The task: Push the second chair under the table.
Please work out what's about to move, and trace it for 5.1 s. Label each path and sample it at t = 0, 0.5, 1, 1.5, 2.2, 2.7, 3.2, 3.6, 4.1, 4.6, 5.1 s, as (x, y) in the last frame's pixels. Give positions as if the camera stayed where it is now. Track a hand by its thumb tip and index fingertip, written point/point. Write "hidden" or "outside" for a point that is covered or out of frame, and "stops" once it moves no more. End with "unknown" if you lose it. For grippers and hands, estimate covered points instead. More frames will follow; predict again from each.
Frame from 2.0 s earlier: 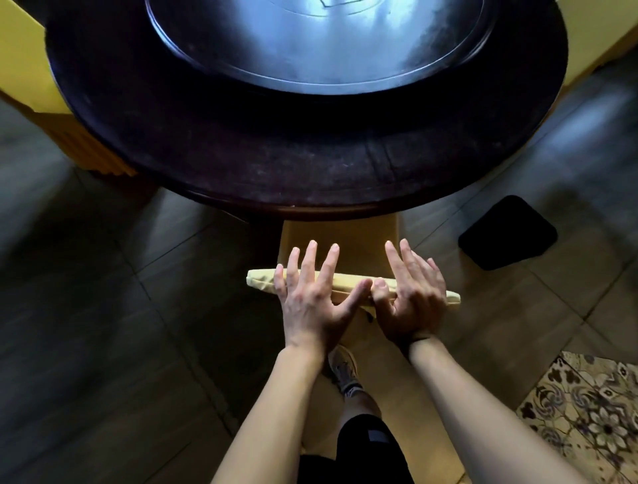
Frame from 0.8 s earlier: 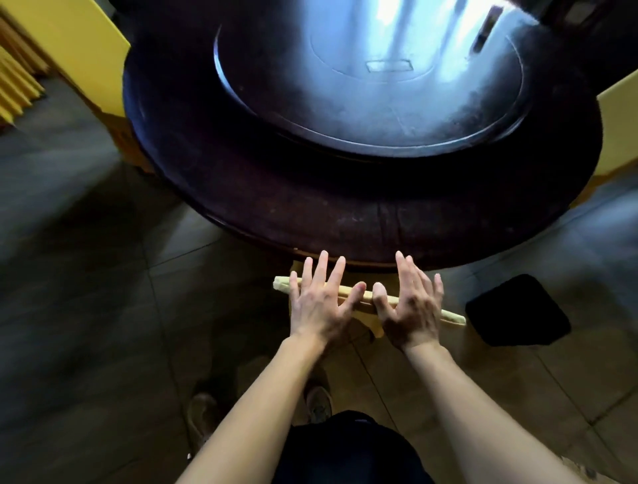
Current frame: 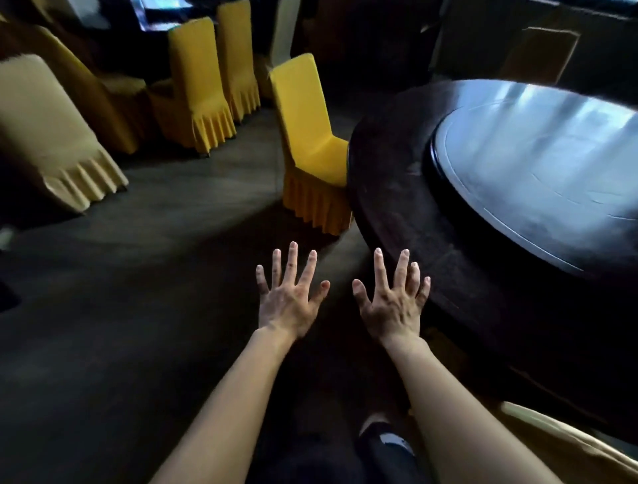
bright yellow covered chair: (314, 145) (314, 145) (314, 145) (314, 145) (314, 145) (314, 145) (314, 145) (314, 145) (320, 125) (322, 117) (335, 113)
left hand: (325, 283)/(311, 251) (262, 197)/(252, 178) (236, 148)/(228, 137) (205, 102)/(202, 94) (243, 59)/(242, 51) (280, 50)/(283, 44) (313, 65)/(323, 74) (309, 65)/(318, 75) (310, 64)/(319, 74) (311, 62)/(319, 75) (327, 67)/(337, 79)
right hand: (357, 282)/(382, 251) (290, 196)/(311, 178) (265, 149)/(283, 135) (241, 102)/(260, 92) (258, 67)/(275, 62) (285, 67)/(301, 68) (297, 66)/(306, 78) (296, 71)/(306, 84) (303, 69)/(306, 83) (306, 71)/(307, 84) (322, 75)/(326, 87)

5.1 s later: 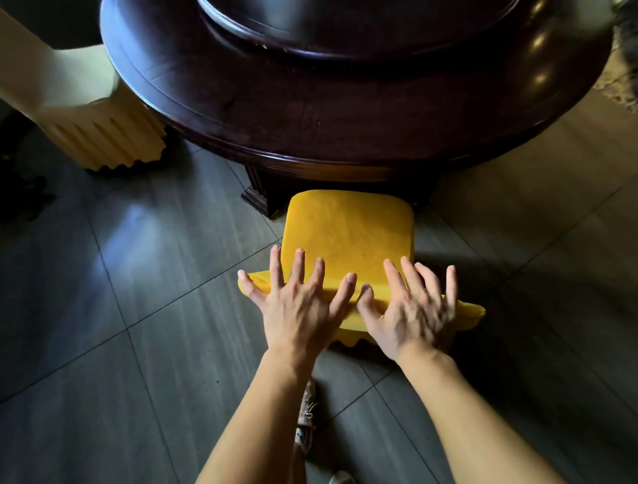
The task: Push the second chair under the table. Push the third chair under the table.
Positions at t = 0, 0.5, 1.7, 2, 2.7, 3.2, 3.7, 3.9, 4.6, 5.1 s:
bright yellow covered chair: (353, 269) (365, 237) (398, 222) (263, 227) stops
left hand: (353, 277)/(323, 262) (363, 194)/(330, 191) (400, 135)/(365, 148) (385, 131)/(350, 112) (205, 83)/(161, 48) (41, 66)/outside outside outside outside outside
right hand: (370, 288)/(391, 265) (380, 202)/(395, 189) (420, 145)/(426, 129) (413, 131)/(436, 114) (244, 61)/(260, 20) (96, 47)/(93, 0) outside outside outside outside

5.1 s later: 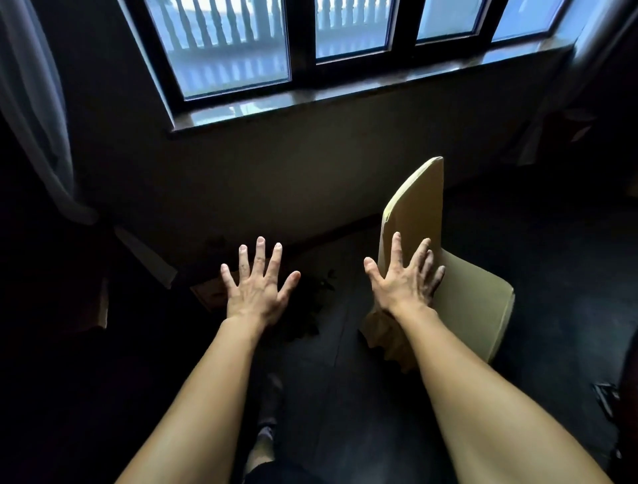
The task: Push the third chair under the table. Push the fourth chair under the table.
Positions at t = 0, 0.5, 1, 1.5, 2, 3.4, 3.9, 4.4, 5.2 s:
cream covered chair: (439, 274) (439, 274) (439, 274) (439, 274) (423, 282) (518, 336) (554, 369) (572, 382) (513, 433)
left hand: (295, 273)/(276, 243) (290, 181)/(287, 160) (378, 165)/(380, 155) (420, 176)/(433, 167) (418, 189)/(433, 195) (540, 234)/(558, 246) (630, 276)/outside outside outside
right hand: (369, 258)/(400, 232) (348, 208)/(380, 202) (394, 191)/(418, 199) (410, 174)/(423, 200) (410, 185)/(433, 203) (532, 255)/(557, 278) (624, 302)/outside outside outside

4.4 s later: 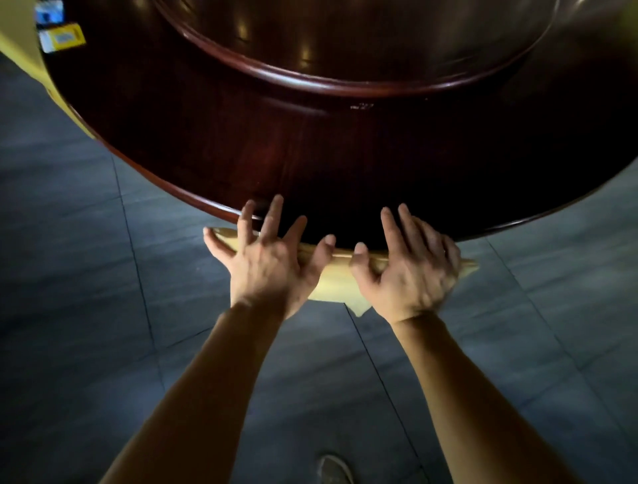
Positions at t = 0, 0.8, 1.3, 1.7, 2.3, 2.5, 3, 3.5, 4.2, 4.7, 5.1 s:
cream covered chair: (339, 271) (320, 267) stops
left hand: (329, 240)/(307, 219) (96, 261)/(42, 197) outside outside outside outside outside outside outside outside outside
right hand: (369, 243)/(396, 214) (249, 248)/(282, 189) outside outside outside outside outside outside outside outside outside

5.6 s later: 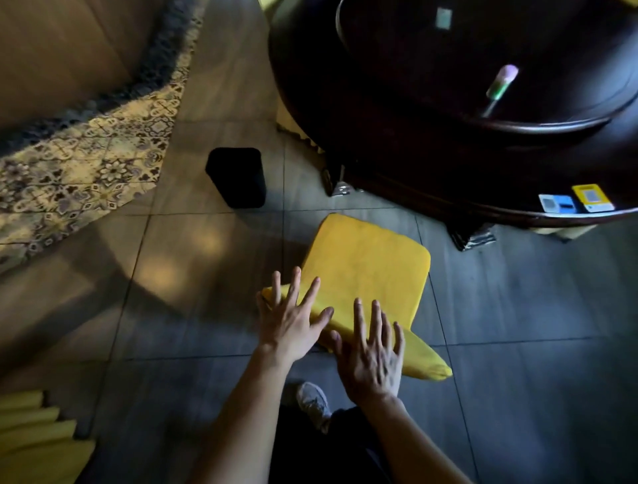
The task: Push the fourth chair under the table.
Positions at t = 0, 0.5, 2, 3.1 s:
bright yellow covered chair: (361, 299) (360, 299) (391, 219) (419, 159)
left hand: (333, 308)/(318, 275) (342, 330)/(333, 292) (390, 209)/(378, 188) (414, 118)/(401, 106)
right hand: (337, 327)/(362, 304) (354, 337)/(387, 317) (404, 209)/(431, 198) (435, 112)/(460, 104)

